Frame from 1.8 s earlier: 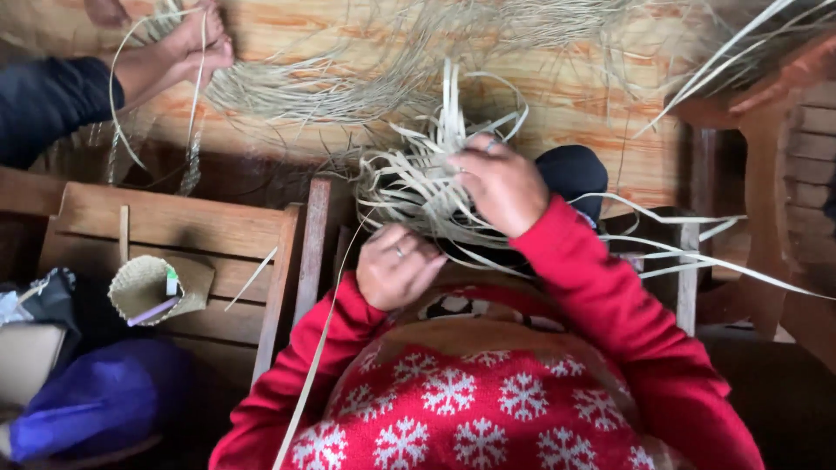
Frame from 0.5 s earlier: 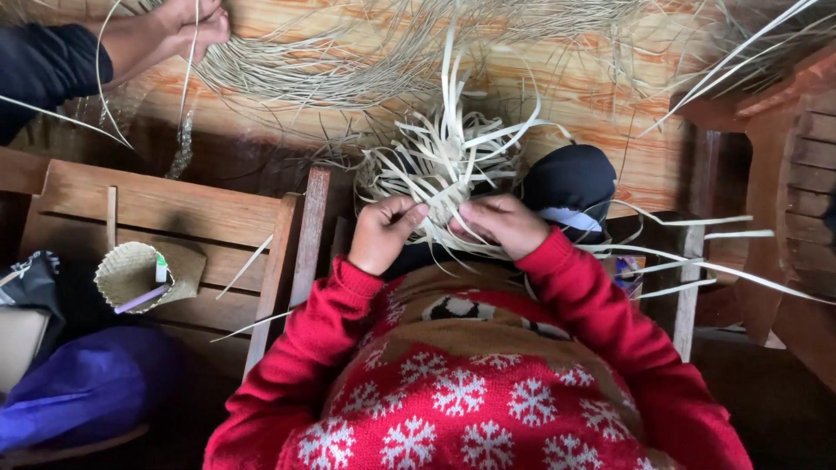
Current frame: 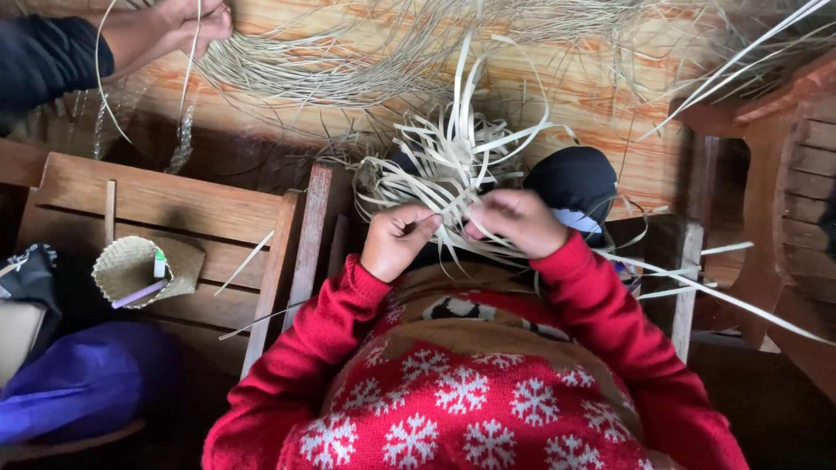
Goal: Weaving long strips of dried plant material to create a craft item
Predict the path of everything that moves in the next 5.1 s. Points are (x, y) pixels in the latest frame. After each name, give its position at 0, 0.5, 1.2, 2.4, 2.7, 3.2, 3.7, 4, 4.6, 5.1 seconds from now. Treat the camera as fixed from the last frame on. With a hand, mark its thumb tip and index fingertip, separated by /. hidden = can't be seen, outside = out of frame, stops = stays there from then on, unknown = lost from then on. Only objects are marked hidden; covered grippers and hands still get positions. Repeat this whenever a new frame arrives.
left hand: (441, 219)/(442, 224) (445, 223)/(451, 224) (449, 227)/(448, 229) (446, 227)/(452, 227) (442, 221)/(452, 213) (447, 210)/(447, 206) (444, 205)/(443, 208) (463, 220)/(447, 218) (460, 230)/(441, 216) (470, 226)/(458, 231)
right hand: (468, 219)/(468, 217) (490, 230)/(495, 228) (445, 222)/(447, 220) (466, 256)/(476, 250) (453, 235)/(455, 230) (449, 242)/(457, 241) (446, 223)/(441, 221) (441, 203)/(428, 182) (444, 210)/(453, 206) (451, 200)/(458, 192)

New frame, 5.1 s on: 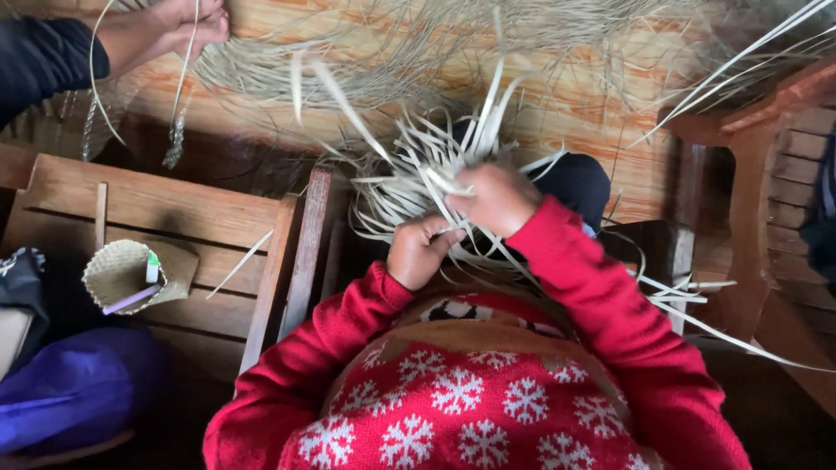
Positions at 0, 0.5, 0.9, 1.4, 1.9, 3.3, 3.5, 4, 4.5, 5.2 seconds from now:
partly woven straw craft with loose strips: (441, 193) (460, 197) (461, 194) (457, 187) (452, 187) (458, 188) (453, 187) (465, 201) (468, 196) (463, 191)
left hand: (469, 233)/(456, 237) (451, 221)/(445, 203) (465, 219)/(458, 221) (471, 226)/(463, 217) (466, 227)/(457, 225) (467, 217)/(464, 214) (469, 223)/(465, 217) (457, 220)/(460, 210) (462, 217)/(462, 209) (465, 215)/(467, 212)
right hand: (450, 207)/(457, 198) (464, 270)/(466, 262) (474, 230)/(491, 241) (462, 224)/(459, 221) (453, 204)/(470, 205) (473, 202)/(496, 207) (458, 204)/(481, 210) (476, 259)/(486, 252) (473, 232)/(477, 225) (471, 216)/(483, 198)

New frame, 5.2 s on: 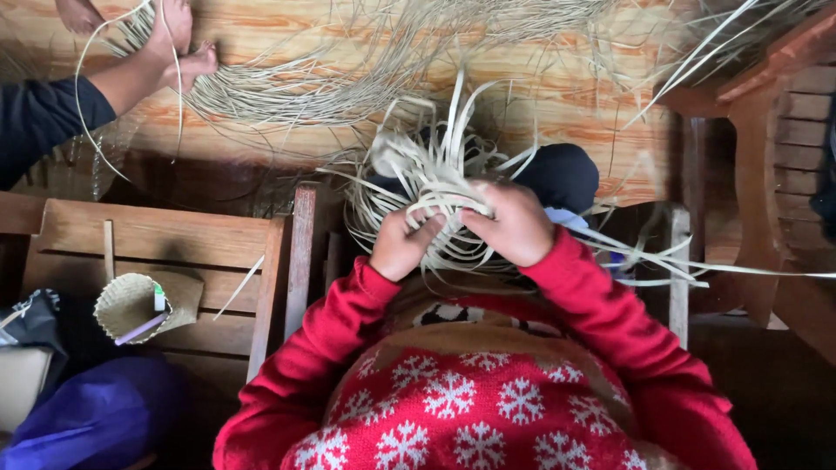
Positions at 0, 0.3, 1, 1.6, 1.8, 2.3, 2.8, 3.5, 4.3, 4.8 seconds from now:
partly woven straw craft with loose strips: (444, 193) (442, 194) (446, 201) (446, 198) (447, 202) (449, 202) (433, 200) (443, 191) (465, 187) (463, 200)
left hand: (449, 217)/(451, 214) (445, 219)/(449, 212) (437, 226)/(448, 212) (442, 223)/(448, 215) (436, 224)/(439, 216) (447, 217)/(443, 216) (454, 228)/(451, 219) (454, 224)/(445, 217) (439, 203)/(452, 190) (201, 65)/(186, 38)
right hand: (454, 218)/(465, 198) (450, 228)/(455, 211) (461, 231)/(470, 223) (461, 233)/(473, 227) (457, 233)/(475, 234) (458, 230)/(472, 234) (452, 195)/(454, 205) (453, 208)/(469, 198) (441, 276)/(464, 212) (570, 251)/(563, 249)

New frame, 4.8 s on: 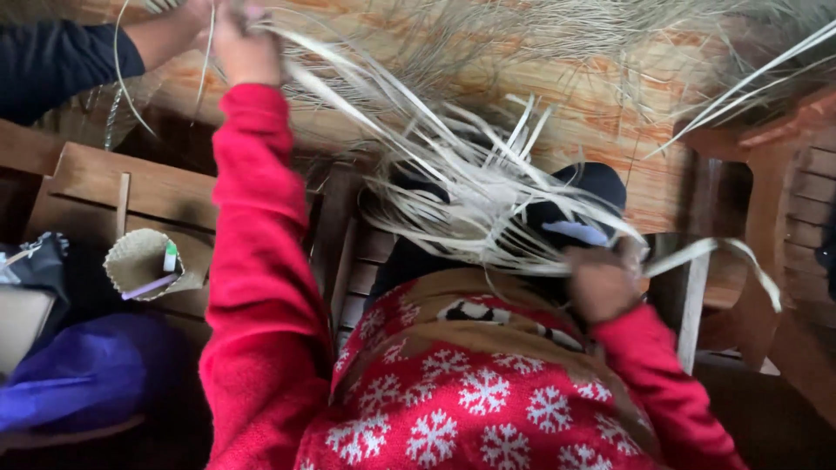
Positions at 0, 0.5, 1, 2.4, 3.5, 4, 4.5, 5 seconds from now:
partly woven straw craft with loose strips: (486, 206) (503, 214) stops
single long dried plant strip: (264, 256) (264, 256) (283, 229) (548, 171) (463, 198) (454, 205) (439, 200) (439, 201)
left hand: (254, 32)/(243, 3) (192, 87)/(182, 99) (270, 250)/(256, 236) (291, 194)/(297, 193) (348, 159)/(341, 143) (301, 157)/(295, 148) (309, 166)/(306, 151) (308, 158)/(307, 150)
right hand: (585, 270)/(578, 267) (689, 328)/(696, 316) (638, 289)/(641, 259) (786, 193)/(790, 213) (542, 226)/(540, 224) (547, 237)/(546, 236) (538, 231)/(537, 226) (535, 230)/(532, 223)

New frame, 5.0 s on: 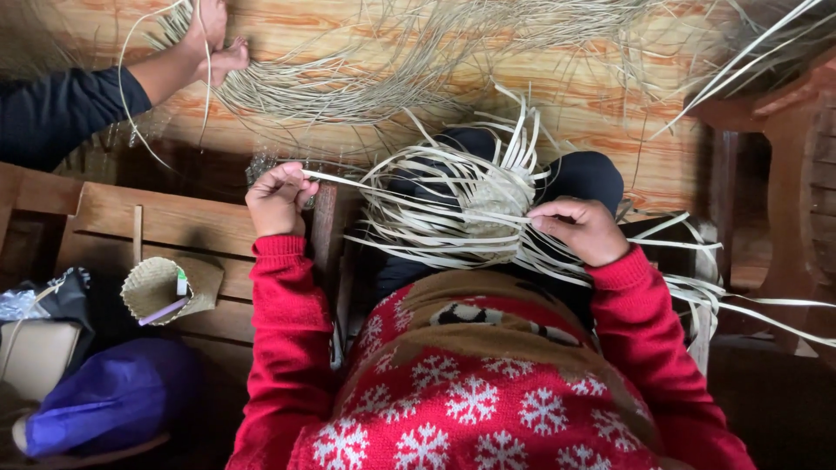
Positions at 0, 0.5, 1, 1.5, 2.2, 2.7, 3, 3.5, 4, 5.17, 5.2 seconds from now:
partly woven straw craft with loose strips: (496, 209) (496, 209) (496, 209) (496, 209) (510, 207) (480, 171) (454, 204) (455, 202) (454, 203) stops
single long dried plant strip: (425, 204) (424, 202) (416, 202) (448, 210) (519, 222) hidden hidden hidden hidden hidden hidden
left hand: (301, 173)/(299, 165) (297, 171)/(296, 164) (276, 172)/(275, 164) (373, 186)/(391, 179) (523, 216)/(507, 226) (490, 170)/(495, 166) (446, 203)/(442, 215) (445, 212)/(452, 203) (432, 223)/(436, 219) (433, 218)/(436, 209) (433, 219)/(435, 210)
right hand: (532, 224)/(528, 217) (533, 224)/(527, 215) (533, 225)/(528, 217) (530, 225)/(523, 216) (513, 232)/(525, 232) (468, 201)/(472, 206) (460, 230)/(459, 230) (465, 196)/(463, 193) (472, 198)/(471, 196) (464, 203)/(465, 201) (464, 204)/(465, 201)

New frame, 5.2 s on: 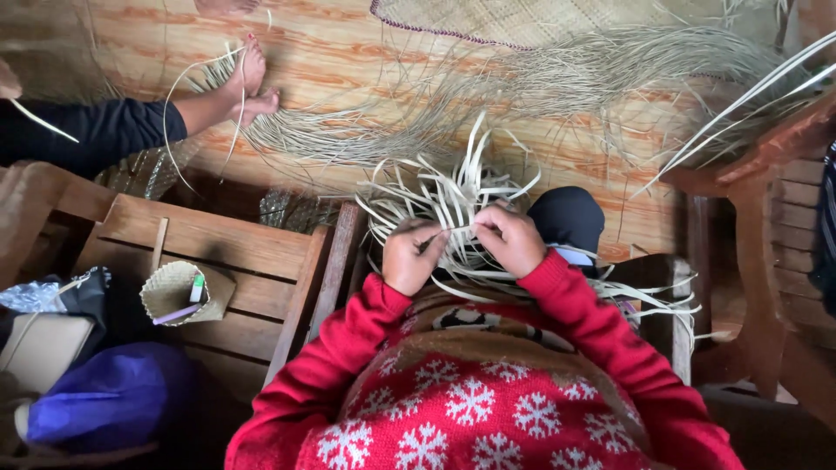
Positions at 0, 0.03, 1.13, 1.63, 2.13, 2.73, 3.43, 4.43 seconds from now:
partly woven straw craft with loose strips: (460, 225) (460, 223) (448, 232) (455, 228) (460, 191) (458, 221) (461, 220) (465, 220)
left hand: (447, 236)/(450, 229) (447, 237)/(449, 229) (445, 248)/(443, 254) (441, 244)/(446, 241) (458, 193)/(463, 195) (439, 221)/(443, 224) (457, 232)/(457, 231) (455, 230)/(447, 235)
right hand: (474, 227)/(474, 225) (474, 228)/(474, 225) (434, 244)/(440, 242) (447, 275)/(455, 267) (452, 238)/(450, 221) (452, 252)/(469, 259) (470, 230)/(479, 228) (477, 234)/(487, 225)

